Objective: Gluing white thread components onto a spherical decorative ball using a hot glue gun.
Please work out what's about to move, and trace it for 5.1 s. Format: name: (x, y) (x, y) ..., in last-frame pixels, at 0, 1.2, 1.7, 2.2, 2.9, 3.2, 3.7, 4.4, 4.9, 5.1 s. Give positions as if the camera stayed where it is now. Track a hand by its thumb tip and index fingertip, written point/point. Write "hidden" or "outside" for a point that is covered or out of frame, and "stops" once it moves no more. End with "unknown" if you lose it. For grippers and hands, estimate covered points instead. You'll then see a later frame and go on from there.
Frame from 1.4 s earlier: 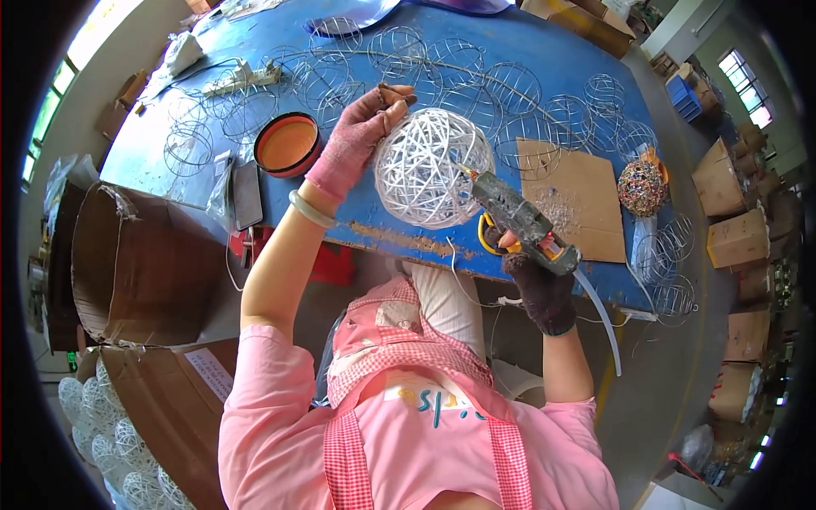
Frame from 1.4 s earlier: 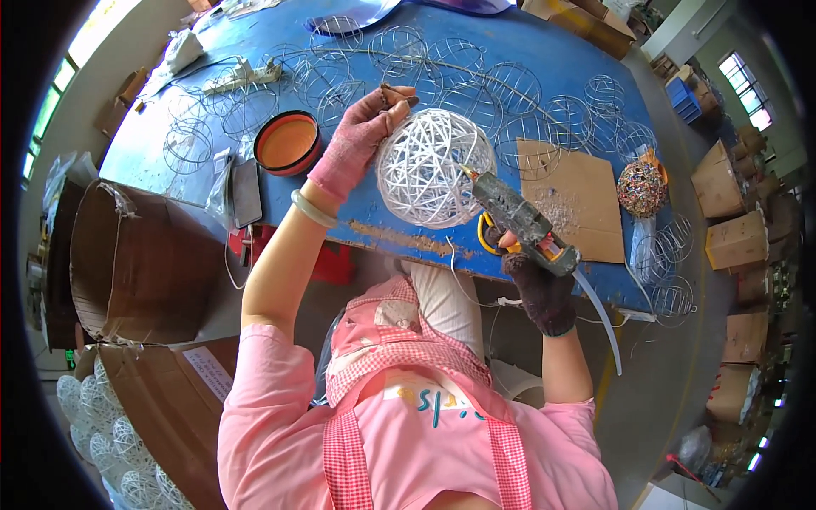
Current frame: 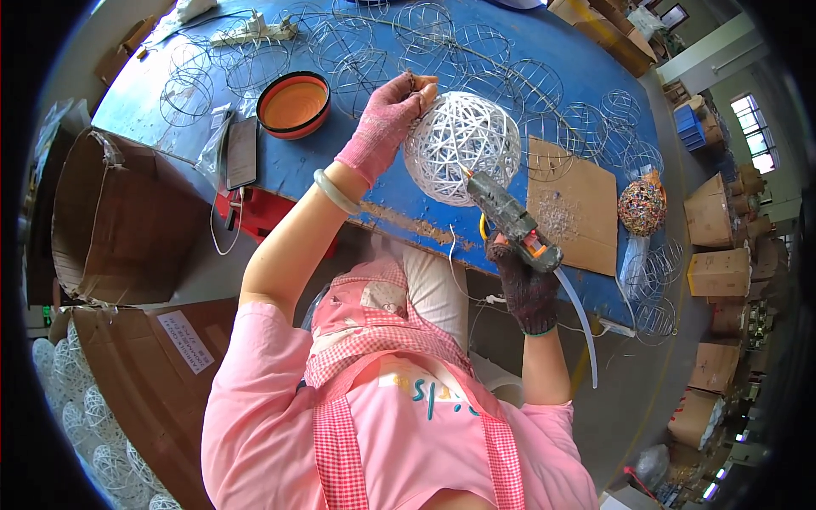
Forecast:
white woven thread ball: (462, 148) (458, 141) (456, 138) (455, 131) (443, 135) (444, 141) (443, 146) (434, 146) (430, 149) (426, 148)
left hand: (431, 87)/(437, 83) (416, 87)/(425, 85) (408, 83)/(416, 84) (391, 85)/(405, 81) (374, 97)/(385, 98) (374, 105)/(387, 108) (376, 109)/(385, 110) (369, 109)/(379, 109) (365, 112)/(380, 114) (361, 113)/(379, 116)

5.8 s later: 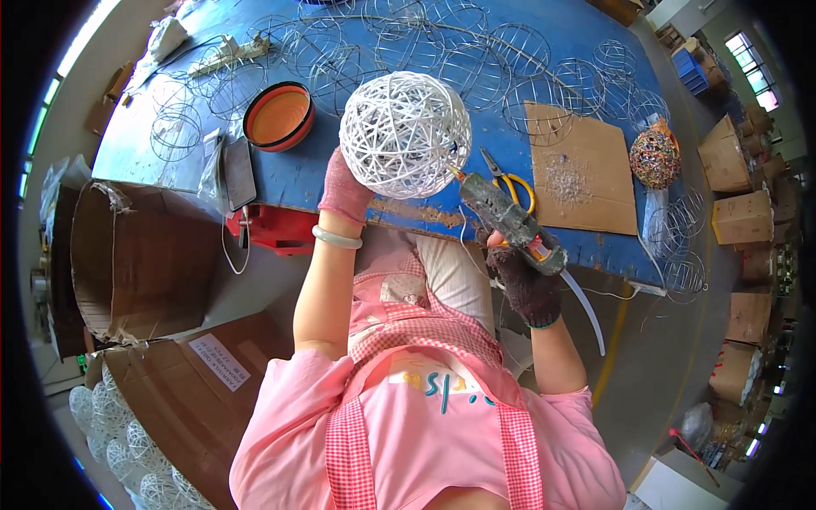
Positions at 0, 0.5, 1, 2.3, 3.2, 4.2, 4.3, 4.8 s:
white woven thread ball: (405, 135) (405, 140) (404, 139) (394, 149) (400, 155) (393, 164) (392, 166) (386, 171)
gray hot glue gun: (510, 223) (496, 219) (488, 222) (504, 204) (483, 213) stops
left hand: (381, 149)/(384, 127) (371, 149)/(377, 129) (365, 153)/(375, 128) (348, 156)/(366, 136) (349, 146)/(369, 132) (355, 139)/(371, 120) (354, 133)/(372, 117) (352, 121)/(369, 114)
right hand: (483, 253)/(488, 235) (470, 252)/(488, 232) (461, 251)/(478, 234) (498, 219)/(507, 200) (464, 249)/(485, 228) (458, 247)/(482, 227) (460, 248)/(483, 228) (462, 253)/(481, 229)

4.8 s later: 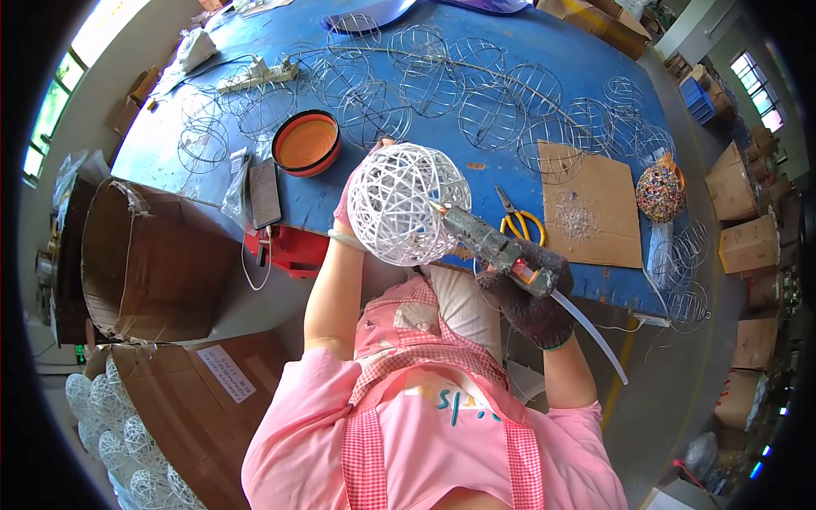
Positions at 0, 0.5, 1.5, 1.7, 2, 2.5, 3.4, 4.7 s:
white woven thread ball: (408, 204) (395, 214) (385, 233) (386, 239) (385, 245) (386, 255) (391, 272) (369, 244)
left hand: (379, 155)/(395, 150) (377, 166)/(401, 146) (377, 162)/(391, 170) (374, 165)/(391, 176) (373, 168)/(391, 179) (384, 170)/(393, 191) (400, 188)/(404, 201) (364, 175)/(381, 175)
right hand: (477, 282)/(495, 262) (473, 283)/(484, 258) (468, 283)/(479, 259) (467, 281)/(479, 258) (471, 286)/(479, 262) (472, 298)/(487, 267) (477, 291)/(493, 262) (481, 295)/(483, 273)

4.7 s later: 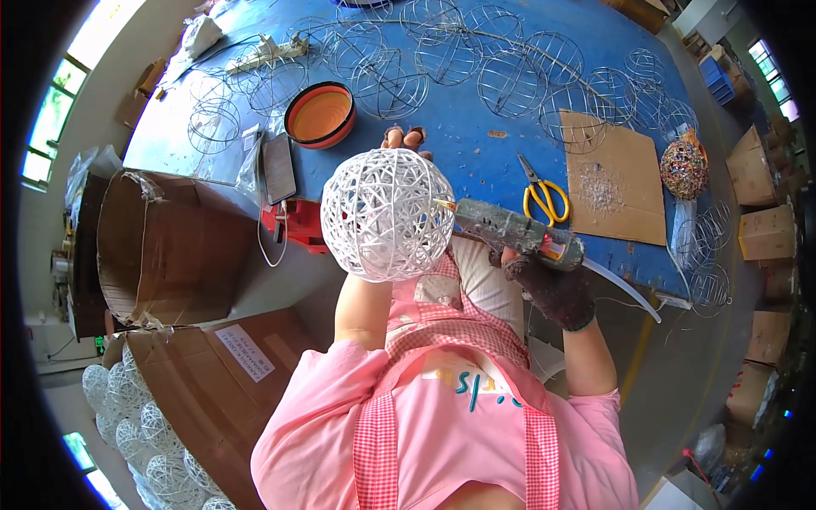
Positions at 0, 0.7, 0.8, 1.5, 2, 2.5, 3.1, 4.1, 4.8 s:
white woven thread ball: (388, 214) (389, 211) (390, 211) (400, 210) (402, 207) (430, 173) (459, 154) (469, 141) (464, 146)
gray hot glue gun: (516, 233) (512, 231) (504, 230) (485, 242) (484, 245) (558, 206) (538, 238) stops
left hand: (380, 143)/(399, 142) (383, 147)/(399, 141) (386, 151)/(401, 142) (384, 156)/(407, 135) (383, 163)/(401, 140) (365, 170)/(391, 144) (457, 195)/(451, 162) (430, 177)/(437, 166) (446, 185)/(445, 170)
right hand: (505, 267)/(506, 243) (492, 270)/(497, 245) (480, 269)/(492, 236) (462, 281)/(475, 244) (458, 288)/(473, 256) (547, 241)/(535, 236) (517, 271)/(520, 252) (507, 265)/(514, 252) (507, 260)/(513, 247)

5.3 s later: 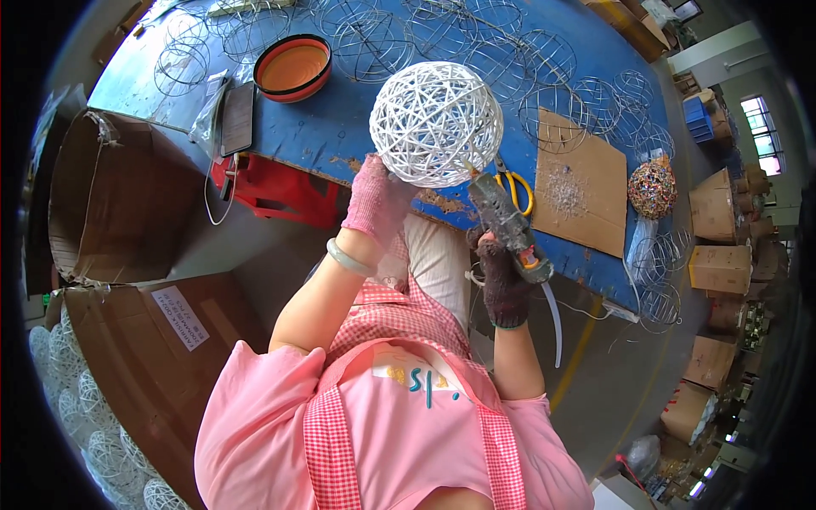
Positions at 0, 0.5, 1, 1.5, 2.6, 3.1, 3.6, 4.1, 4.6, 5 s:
white woven thread ball: (436, 124) (435, 126) (440, 127) (436, 125) (415, 114) (410, 112) (402, 110) (395, 109) (390, 113) (386, 109)
gray hot glue gun: (507, 226) (508, 214) (497, 206) (487, 208) (485, 236) (476, 234) (491, 231) (494, 234) (493, 222) (489, 223)
left hand: (397, 155)/(405, 141) (395, 154)/(402, 144) (401, 157)/(403, 141) (402, 155)/(395, 134) (418, 163)/(436, 147) (422, 180)/(426, 154) (413, 174)/(432, 150) (422, 181)/(432, 151) (380, 152)/(407, 136) (377, 149)/(406, 134)
right hand: (472, 249)/(474, 229) (470, 241)/(483, 223) (468, 230)/(480, 214) (457, 232)/(471, 217) (459, 259)/(468, 248) (454, 256)/(463, 245) (467, 251)/(472, 240) (463, 257)/(464, 249) (461, 249)/(462, 234) (455, 252)/(463, 239)

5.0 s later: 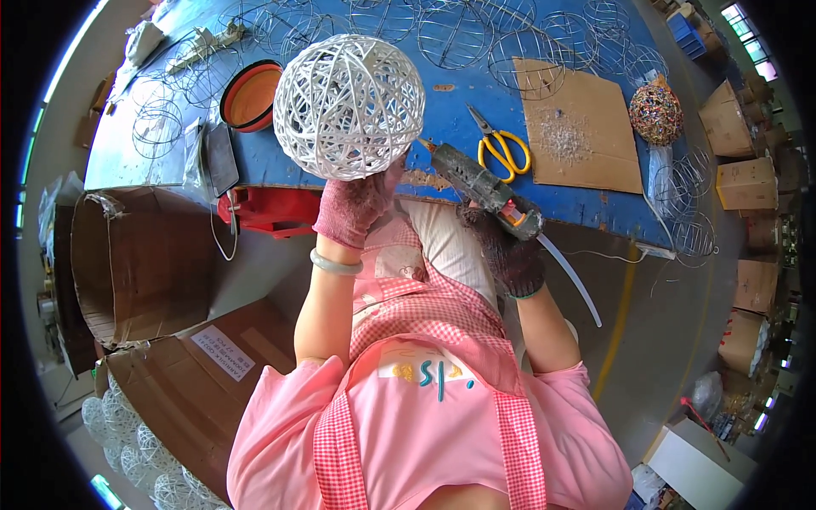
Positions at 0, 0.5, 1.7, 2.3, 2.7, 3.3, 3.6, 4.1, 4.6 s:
white woven thread ball: (348, 107) (343, 109) (292, 99) (348, 148) (339, 188) (327, 213) (325, 220) (318, 231) (322, 235)
gray hot glue gun: (485, 190) (483, 188) (548, 179) (468, 195) (446, 193) (398, 217) (393, 223) (383, 243) (369, 243)
left hand: (351, 148)/(375, 124) (390, 163)/(397, 135) (263, 96)/(261, 82) (320, 184)/(323, 191) (332, 239)/(334, 253) (337, 267)/(327, 266) (340, 281)/(323, 268) (309, 273)/(316, 269) (313, 281)/(318, 276)
right hand: (458, 228)/(461, 212) (459, 226)/(459, 208) (541, 199)/(532, 207) (453, 241)/(447, 208) (438, 245)/(444, 214) (397, 266)/(399, 229) (391, 272)/(399, 239) (389, 292)/(398, 255) (378, 295)/(378, 248)

